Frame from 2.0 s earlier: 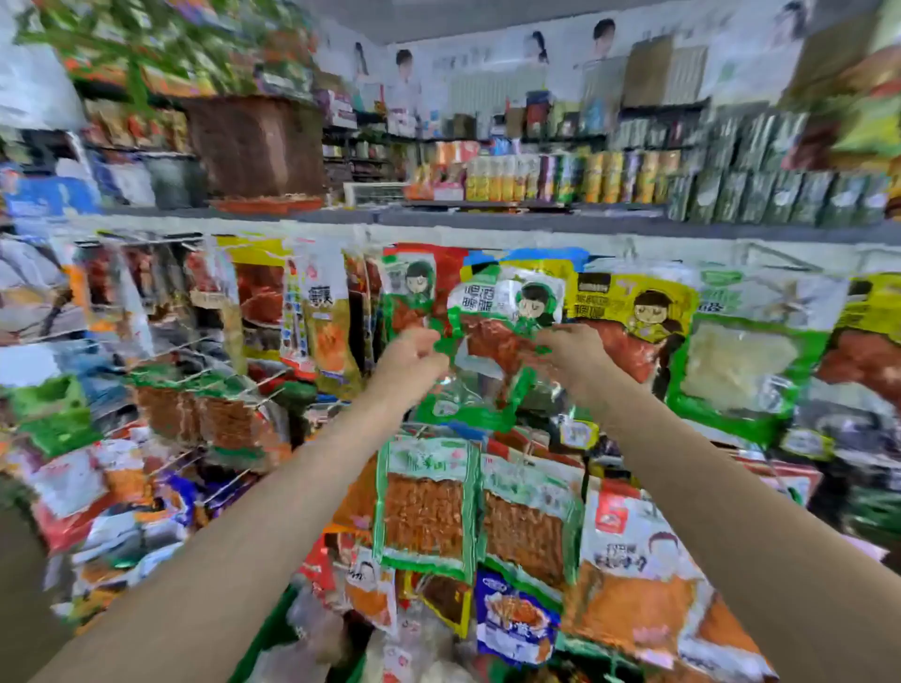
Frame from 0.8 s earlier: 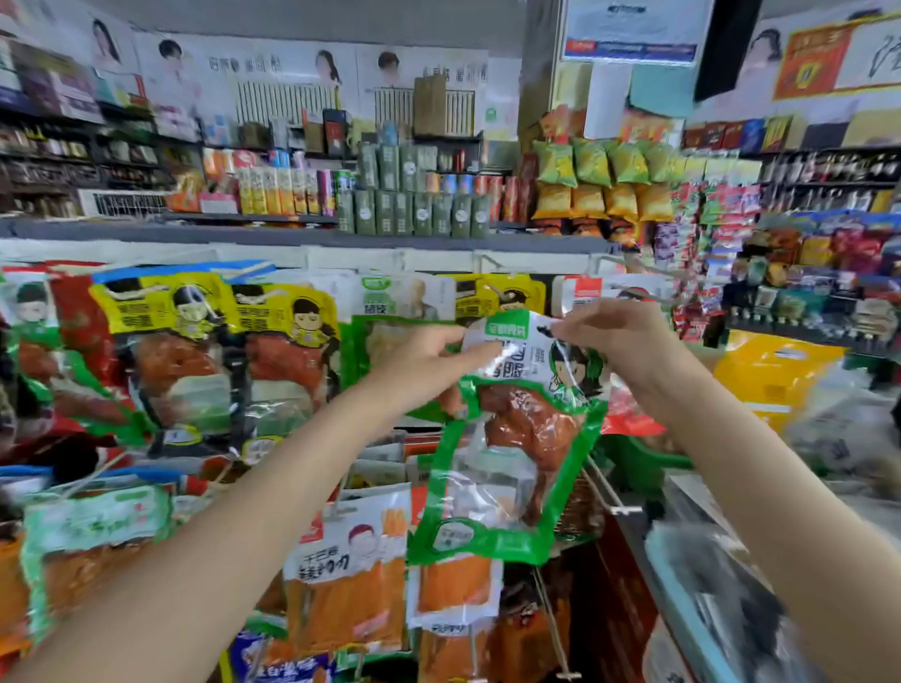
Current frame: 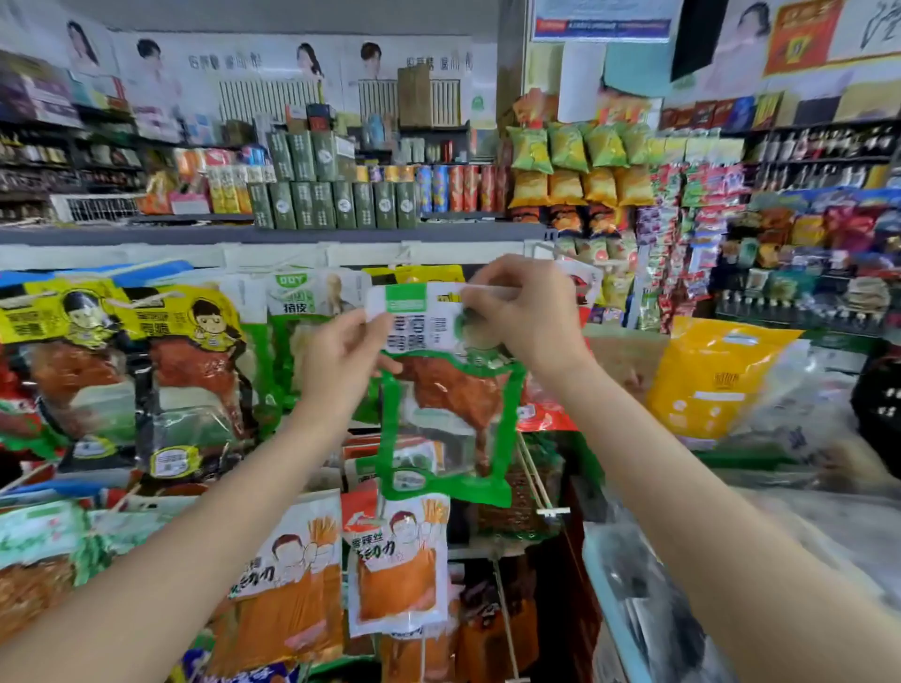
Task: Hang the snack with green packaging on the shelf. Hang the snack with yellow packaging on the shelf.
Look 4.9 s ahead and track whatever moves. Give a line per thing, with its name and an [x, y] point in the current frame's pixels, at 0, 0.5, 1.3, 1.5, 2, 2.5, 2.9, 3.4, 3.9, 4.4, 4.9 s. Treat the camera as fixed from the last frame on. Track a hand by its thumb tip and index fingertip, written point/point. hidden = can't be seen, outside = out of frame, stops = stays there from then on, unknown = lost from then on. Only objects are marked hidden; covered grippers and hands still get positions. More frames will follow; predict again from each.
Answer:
green-edged duck leg packet: [446, 394] [530, 391] [539, 344] stops
yellow and black duck leg packet: [186, 383] [186, 383] [186, 383] [186, 383] [190, 376] [124, 423] [353, 441] [415, 385] [396, 344] [368, 347] [368, 347]
yellow and black duck leg packet: [68, 373] [68, 373] [68, 373] [68, 373] [68, 373] [68, 373] [68, 373] [68, 373] [68, 373] [109, 361] [59, 398]
left hand: [391, 315]/[398, 326] [483, 308]/[493, 318] [488, 362]/[483, 326] [394, 386]/[405, 353] [16, 393]/[26, 370] [31, 331]/[40, 301] [310, 337]/[330, 303] [375, 317]/[402, 268] [364, 384]/[389, 353] [17, 394]/[44, 368] outside
right hand: [461, 284]/[468, 293] [572, 275]/[566, 278] [582, 319]/[618, 317] [456, 374]/[446, 363] [211, 317]/[275, 307] [185, 273]/[190, 280] [388, 303]/[428, 303] [444, 284]/[463, 307] [399, 330]/[403, 324] [83, 354]/[130, 324] outside

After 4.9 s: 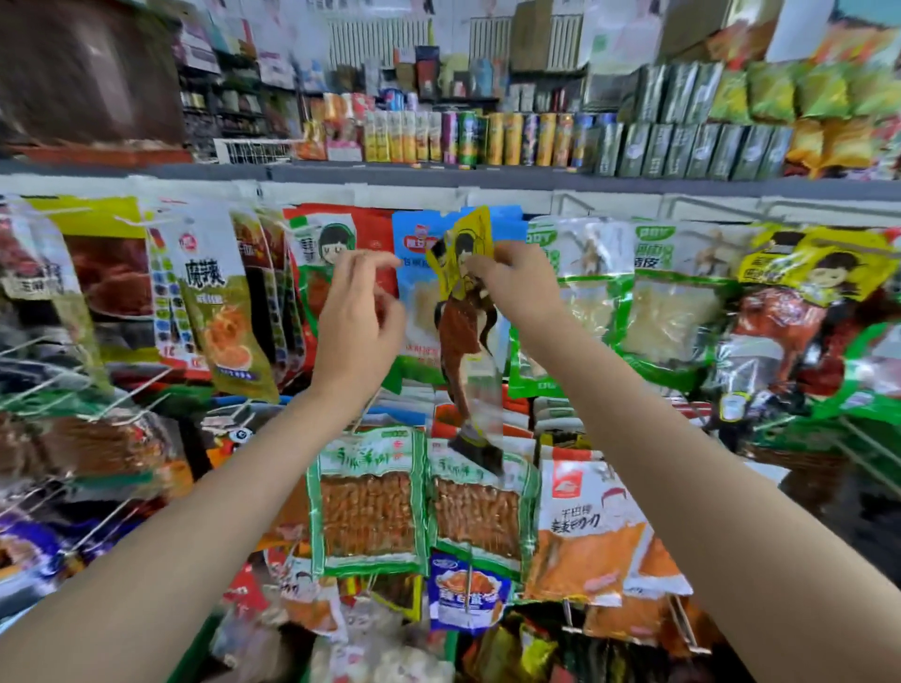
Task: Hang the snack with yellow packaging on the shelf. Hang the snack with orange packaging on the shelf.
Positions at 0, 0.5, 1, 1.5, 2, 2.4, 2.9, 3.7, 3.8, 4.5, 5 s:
yellow and black duck leg packet: [469, 335] [679, 376] outside [837, 360] [784, 334] [770, 404] stops
white and orange spicy shreds packet: [664, 560] [664, 560] [664, 560] [664, 560] [664, 560] [664, 560] [677, 534] outside outside [668, 670] outside
left hand: [387, 290]/[398, 261] [638, 258]/[640, 234] outside [837, 257]/[825, 244] [711, 342]/[791, 290] [690, 426]/[699, 412] [708, 482]/[719, 460] [731, 664]/[724, 658] [706, 682]/outside [655, 625]/[664, 637] [665, 647]/[664, 618]
right hand: [467, 255]/[480, 283] [712, 252]/[703, 293] outside outside [820, 314]/[850, 267] [827, 411]/[811, 392] [742, 489]/[722, 468] [760, 668]/[766, 677] outside [698, 640]/[688, 633] [692, 637]/[686, 634]

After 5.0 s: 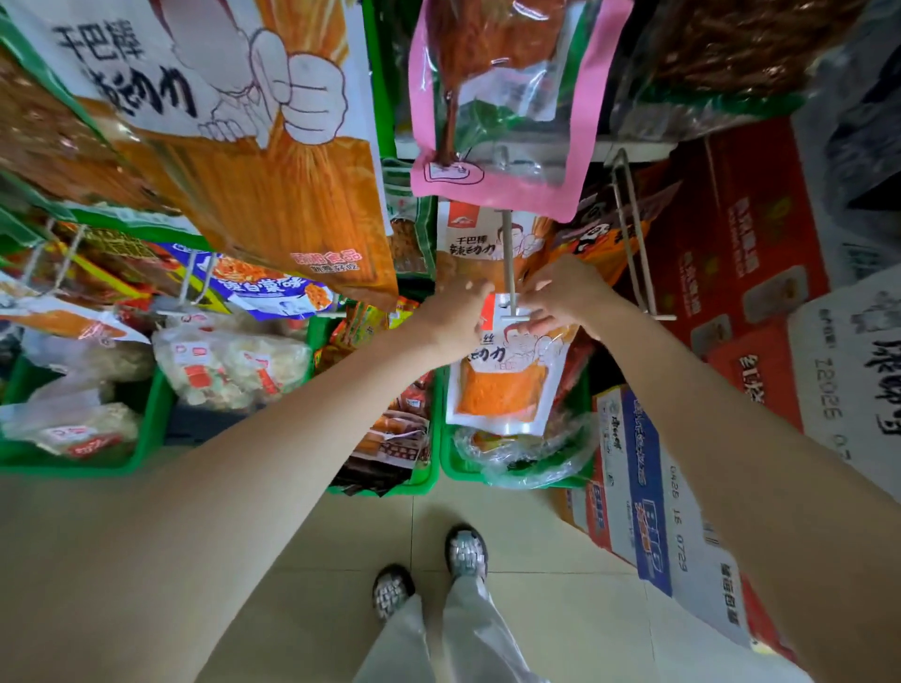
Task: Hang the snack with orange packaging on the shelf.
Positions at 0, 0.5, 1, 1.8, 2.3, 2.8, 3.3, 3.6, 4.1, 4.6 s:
white and orange spicy shreds packet: [507, 366] [497, 277] [500, 262] [500, 262] [500, 262] [500, 262] hidden hidden hidden hidden
white and orange snack sticks packet: [232, 127] [232, 127] [155, 67] [497, 427] [516, 328] [495, 285] [169, 326] stops
white and orange spicy shreds packet: hidden hidden hidden [230, 61] [230, 61] [230, 61] [230, 61] [188, 81] [475, 425] [502, 354]
left hand: [475, 320]/[489, 285] [453, 339]/[478, 296] [189, 215]/[269, 138] [474, 372]/[463, 374] [486, 291]/[479, 300] [437, 298]/[456, 260] [215, 195]/[256, 127] outside [347, 309]/[352, 275] [477, 326]/[478, 338]
right hand: [518, 304]/[516, 299] [551, 260]/[528, 241] outside [550, 365]/[553, 368] [556, 292]/[555, 292] [550, 281]/[541, 248] [288, 60]/outside outside [448, 315]/[474, 294] [529, 323]/[523, 324]

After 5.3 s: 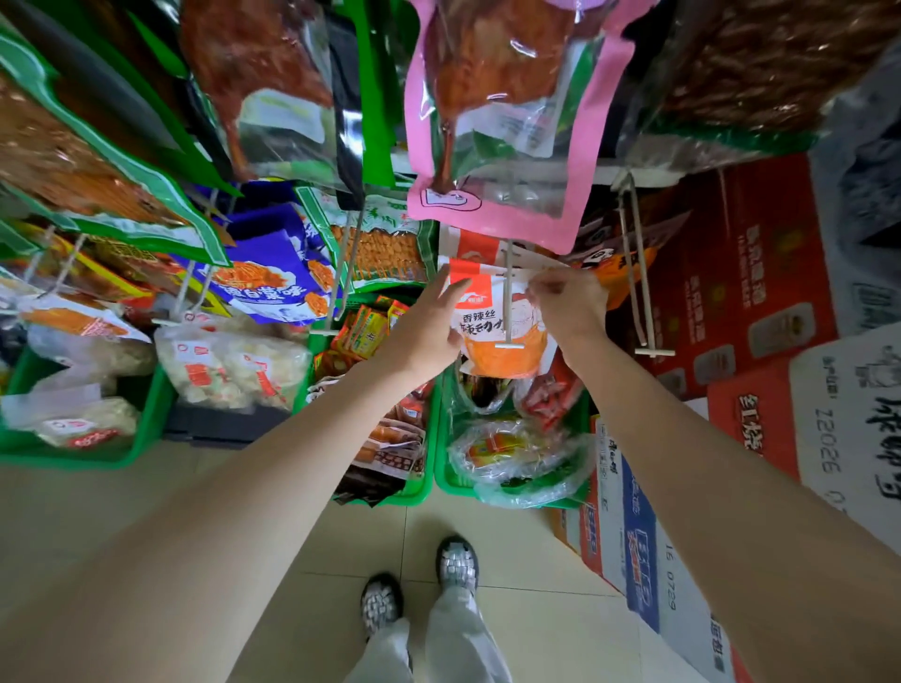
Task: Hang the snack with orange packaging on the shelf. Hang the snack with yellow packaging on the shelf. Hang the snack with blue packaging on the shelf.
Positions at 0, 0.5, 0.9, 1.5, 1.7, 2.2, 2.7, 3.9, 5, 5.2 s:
yellow and black duck leg packet: [268, 84] [268, 84] [282, 33] [304, 276] [298, 69] hidden hidden hidden hidden hidden
green-edged skewer snack packet: [77, 148] [77, 148] [77, 148] [77, 148] [77, 148] [77, 148] [77, 148] [77, 148] outside outside
left hand: [454, 328]/[473, 271] [398, 309]/[423, 296] [35, 226]/[107, 193] unknown
right hand: [541, 286]/[527, 283] [448, 311]/[422, 328] outside unknown

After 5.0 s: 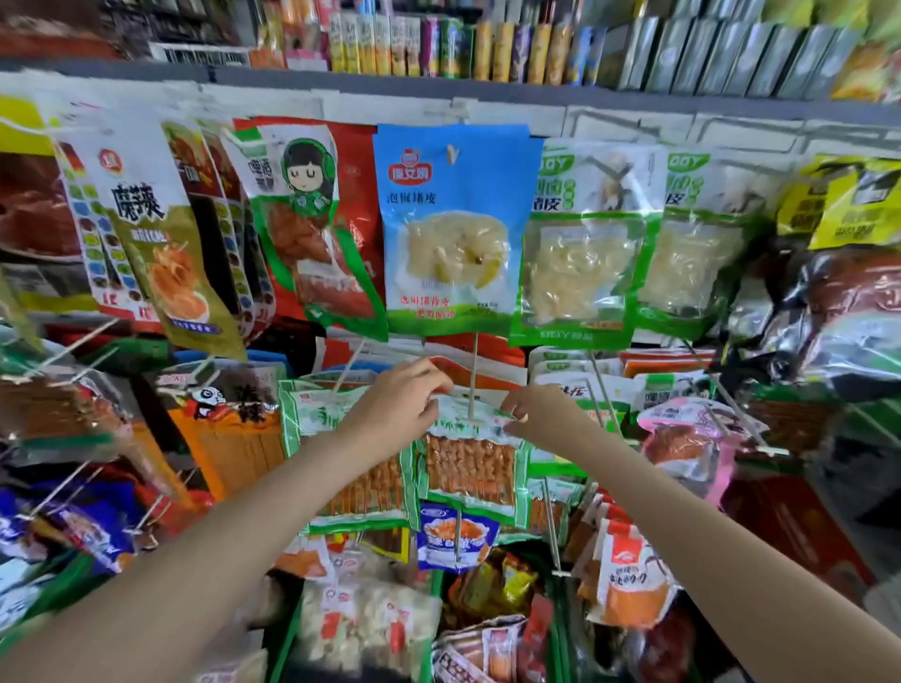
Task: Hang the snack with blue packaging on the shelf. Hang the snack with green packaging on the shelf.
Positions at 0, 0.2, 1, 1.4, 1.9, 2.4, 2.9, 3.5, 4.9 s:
green-edged skewer snack packet: [472, 458] [473, 485] [635, 564] [699, 682] [583, 674] [556, 581] [547, 515] stops
green-edged skewer snack packet: [352, 472] [352, 472] [352, 472] [352, 472] [352, 472] [352, 472] [352, 472] [352, 472] outside
left hand: [439, 392]/[456, 382] [477, 407]/[484, 376] [696, 502]/[688, 516] [720, 605]/[716, 618] [562, 623]/[555, 640] [541, 556]/[535, 552] [501, 540]/[501, 520] [420, 525]/[430, 498] [503, 619]/[489, 635]
right hand: [504, 420]/[503, 407] [498, 428]/[499, 436] [745, 500]/[745, 510] [747, 607]/[751, 617] [598, 622]/[605, 634] [570, 550]/[573, 556] [579, 517]/[569, 502] [480, 508]/[471, 482] [517, 639]/[502, 599]

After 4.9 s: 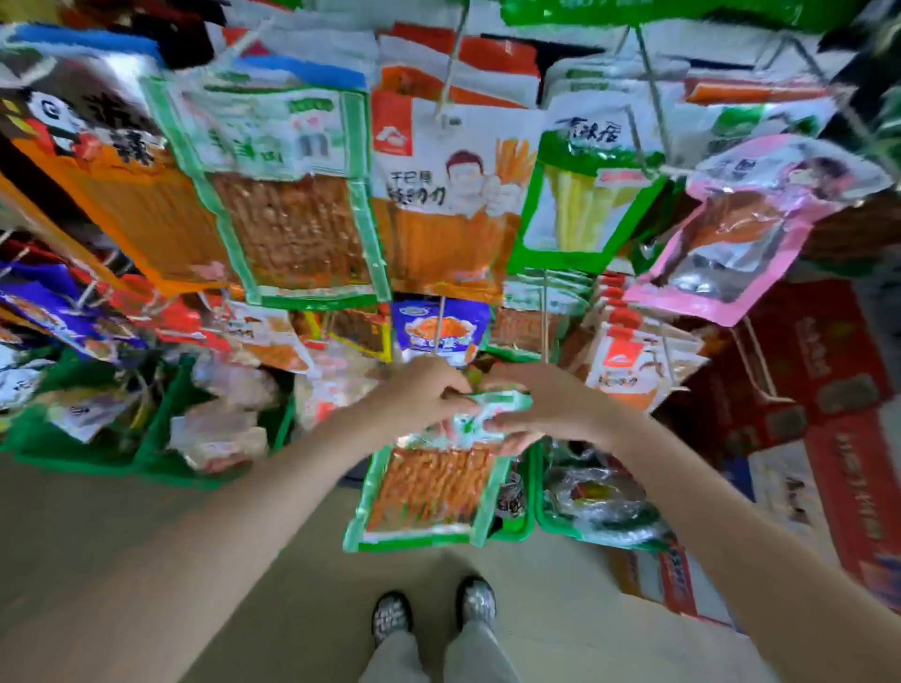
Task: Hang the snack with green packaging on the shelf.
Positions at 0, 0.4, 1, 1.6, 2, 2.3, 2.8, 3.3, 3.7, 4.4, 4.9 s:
green-edged skewer snack packet: [436, 476] [525, 420] [540, 411] [540, 387] [539, 399] [533, 332] [539, 329] stops
green-edged skewer snack packet: [282, 197] [282, 197] [282, 197] [282, 197] [282, 197] [282, 197] [282, 197] [289, 216] [393, 373] [505, 442] [529, 392]
left hand: [475, 406]/[456, 420] [493, 387]/[501, 378] [484, 381]/[492, 376] [482, 378]/[489, 375] [483, 394]/[489, 390] [481, 390]/[488, 387] [423, 311]/[438, 296] [227, 255]/[236, 213] [282, 226]/[300, 216] [521, 402]/[512, 409] [534, 357]/[532, 355]
right hand: [487, 424]/[476, 388] [549, 399]/[553, 408] [552, 373]/[554, 379] [557, 357]/[558, 366] [551, 349]/[553, 363] [564, 327]/[548, 328] [470, 253]/[444, 248] [304, 182]/[317, 201] [384, 268]/[371, 272] [545, 407]/[542, 389] [560, 361]/[558, 370]

